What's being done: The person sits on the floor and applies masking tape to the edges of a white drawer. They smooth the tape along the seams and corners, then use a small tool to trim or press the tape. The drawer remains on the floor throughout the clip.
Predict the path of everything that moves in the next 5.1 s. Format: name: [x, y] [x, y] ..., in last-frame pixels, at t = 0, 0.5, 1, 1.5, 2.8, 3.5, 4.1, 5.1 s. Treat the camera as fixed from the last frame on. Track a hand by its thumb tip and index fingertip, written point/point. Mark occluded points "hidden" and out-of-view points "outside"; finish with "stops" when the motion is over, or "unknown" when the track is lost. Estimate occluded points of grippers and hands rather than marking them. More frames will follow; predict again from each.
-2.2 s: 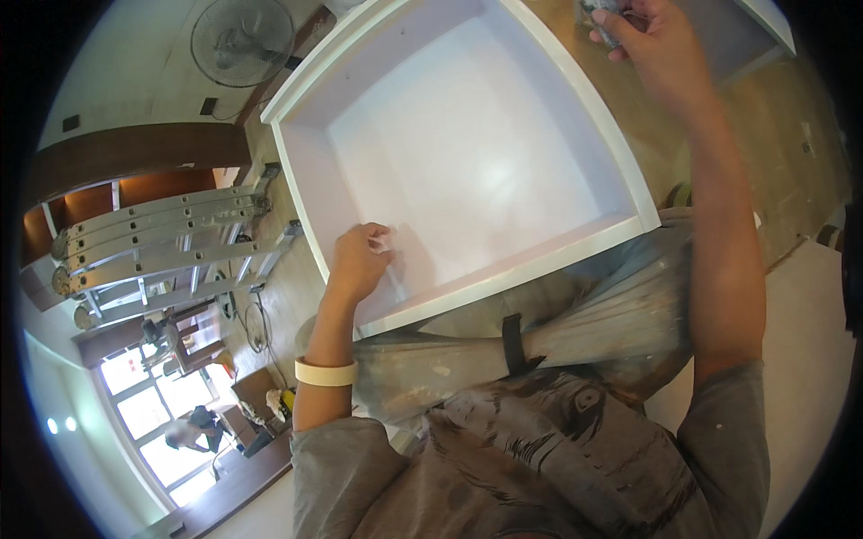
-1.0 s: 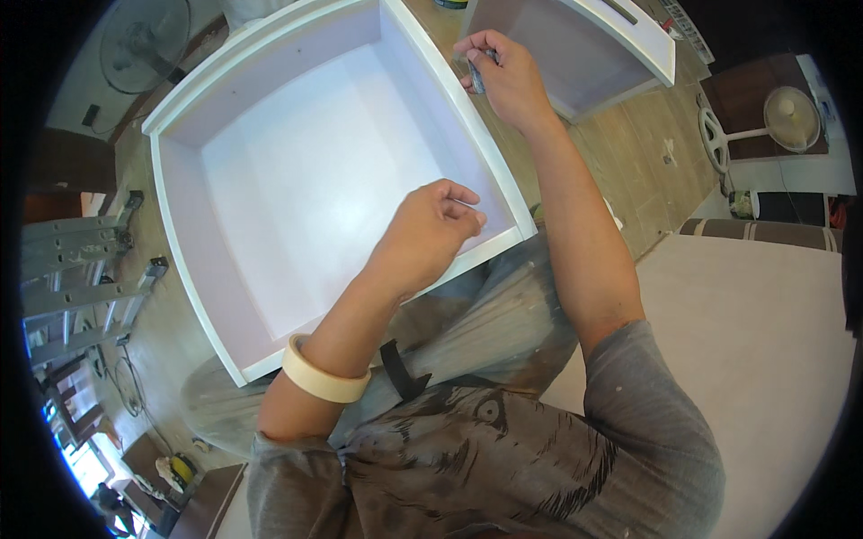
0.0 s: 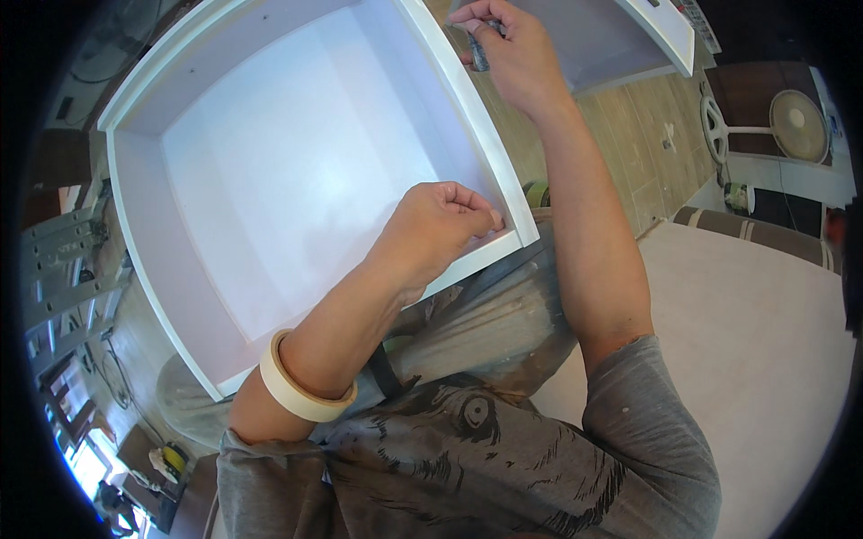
small folded gray sandpaper: [480, 50] [481, 48] [463, 46] [461, 38] [463, 38] [463, 38] [462, 38] [461, 45]
strip of masking tape: hidden hidden hidden hidden hidden hidden [502, 223] [420, 172]
left hand: [499, 221]/[493, 217] [499, 224]/[486, 212] [504, 223]/[491, 210] [507, 222]/[491, 211] [499, 223]/[482, 213] [502, 223]/[484, 213] [502, 224]/[495, 228] [388, 192]/[390, 205]
right hand: [473, 22]/[456, 23] [476, 23]/[459, 22] [462, 26]/[449, 27] [457, 27]/[451, 28] [456, 30]/[447, 28] [455, 29]/[447, 29] [454, 30]/[446, 30] [450, 34]/[442, 34]

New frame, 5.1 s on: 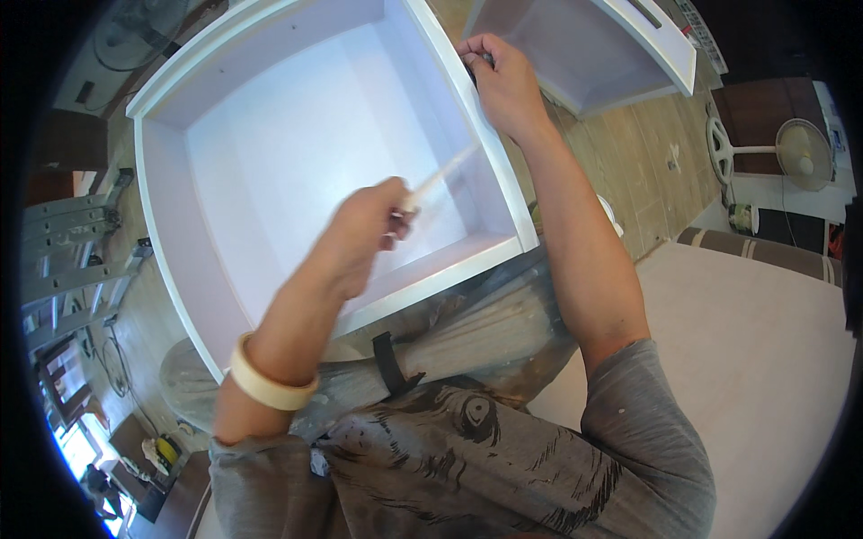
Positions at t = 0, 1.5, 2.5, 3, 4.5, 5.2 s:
small folded gray sandpaper: [476, 65] [492, 40] [499, 303] [622, 317] [584, 284] [492, 112]
strip of masking tape: [434, 181] [192, 209] [430, 132] [476, 191] [583, 199] hidden
left hand: [404, 197]/[405, 210] [119, 277]/[112, 278] [415, 326]/[398, 287] [481, 341]/[449, 336] [114, 277]/[119, 282] [146, 165]/[147, 181]
right hand: [467, 54]/[459, 54] [488, 49]/[459, 17] [425, 324]/[398, 266] [580, 321]/[580, 296] [586, 264]/[585, 263] [478, 122]/[497, 123]

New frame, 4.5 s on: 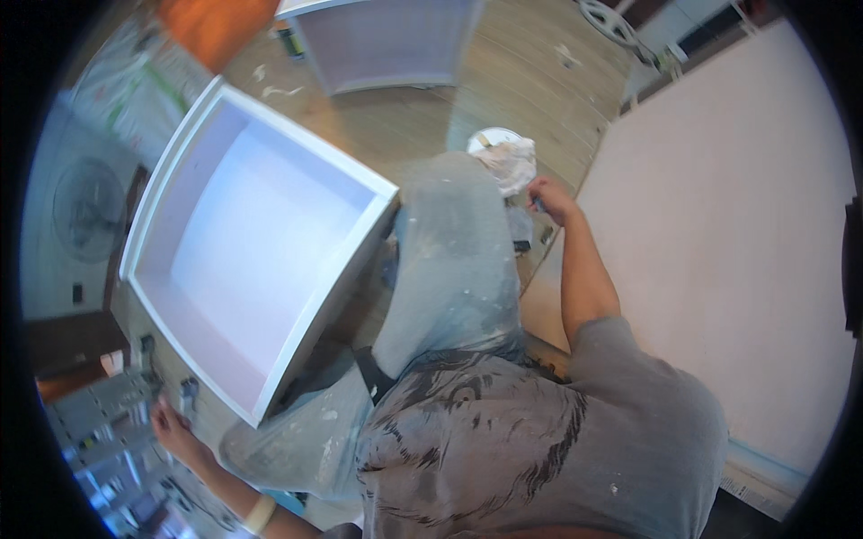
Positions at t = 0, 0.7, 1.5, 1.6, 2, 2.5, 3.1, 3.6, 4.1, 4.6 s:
small folded gray sandpaper: [538, 205] [317, 137] [250, 82] [244, 81] [248, 83] [368, 149] [246, 87] [350, 142] [276, 99] [322, 127]
left hand: [162, 400]/[168, 405] [151, 316]/[158, 327] [160, 313]/[163, 328] [160, 312]/[163, 328] [162, 308]/[165, 325] [162, 304]/[164, 320] [161, 306]/[163, 322] [160, 318]/[161, 333] [163, 305]/[165, 320] [162, 305]/[163, 320]
right hand: [526, 188]/[526, 188] [314, 149]/[325, 140] [247, 92]/[260, 80] [244, 90]/[256, 78] [251, 89]/[261, 80] [364, 155]/[384, 152] [252, 96]/[263, 82] [337, 153]/[361, 142] [278, 113]/[292, 97] [321, 138]/[341, 127]

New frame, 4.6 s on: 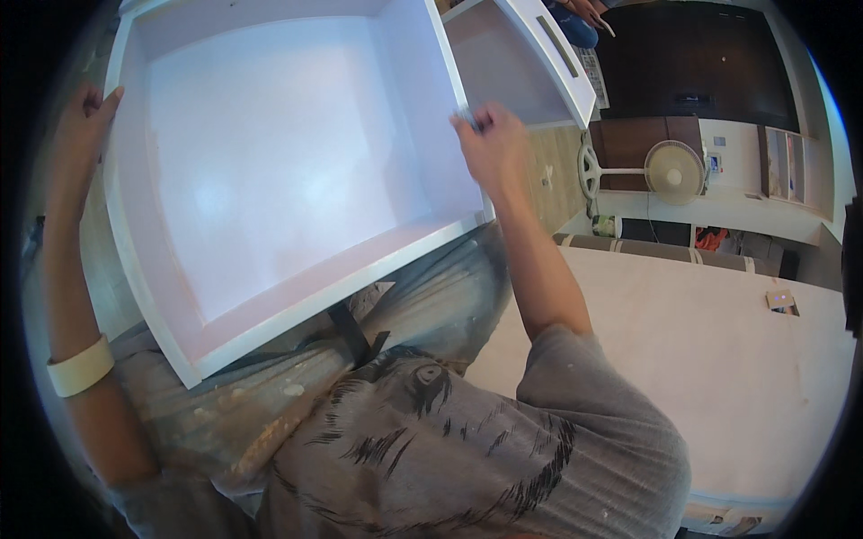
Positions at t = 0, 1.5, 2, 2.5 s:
small folded gray sandpaper: [467, 119] [486, 122] [473, 118] [474, 118]
right hand: [456, 124]/[478, 135] [472, 117]/[469, 113] [464, 131]/[477, 126] [465, 133]/[479, 126]

